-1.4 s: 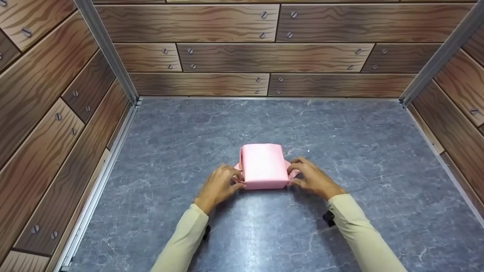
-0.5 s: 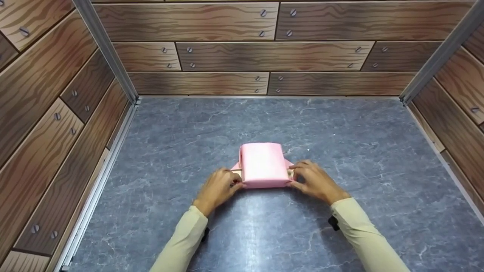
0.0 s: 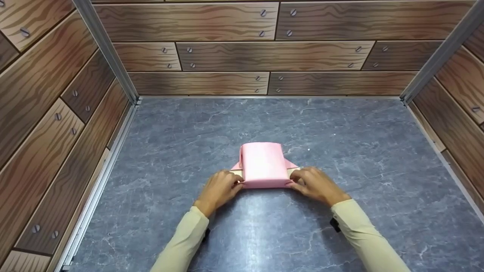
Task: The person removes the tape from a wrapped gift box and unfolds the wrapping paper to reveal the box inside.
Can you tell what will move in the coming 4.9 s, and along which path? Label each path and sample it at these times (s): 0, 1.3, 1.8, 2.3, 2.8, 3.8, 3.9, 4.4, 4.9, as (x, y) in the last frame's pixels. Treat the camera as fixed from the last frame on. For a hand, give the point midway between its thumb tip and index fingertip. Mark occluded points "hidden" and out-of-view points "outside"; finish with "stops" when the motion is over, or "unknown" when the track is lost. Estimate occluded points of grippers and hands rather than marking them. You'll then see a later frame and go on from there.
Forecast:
pink and cream wrapping paper: (264, 165) (265, 158) (266, 152) stops
left hand: (251, 186) (251, 177) (253, 169) (253, 169) (251, 170) (245, 165) (246, 166) (247, 166) (242, 165)
right hand: (295, 186) (294, 178) (295, 171) (297, 169) (300, 169) (306, 166) (307, 167) stops

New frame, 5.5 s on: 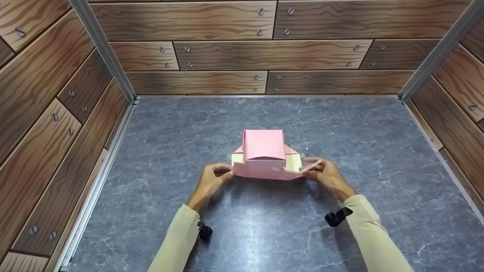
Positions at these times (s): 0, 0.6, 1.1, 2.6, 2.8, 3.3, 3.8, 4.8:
pink and cream wrapping paper: (265, 156) (269, 181) (268, 182) (271, 179) (271, 179) (270, 176) (269, 175) (270, 171)
left hand: (241, 174) (249, 189) (251, 203) (263, 149) (262, 142) (256, 129) (248, 149) (249, 140)
right hand: (309, 169) (304, 182) (303, 194) (288, 153) (291, 149) (291, 150) (290, 148) (292, 140)

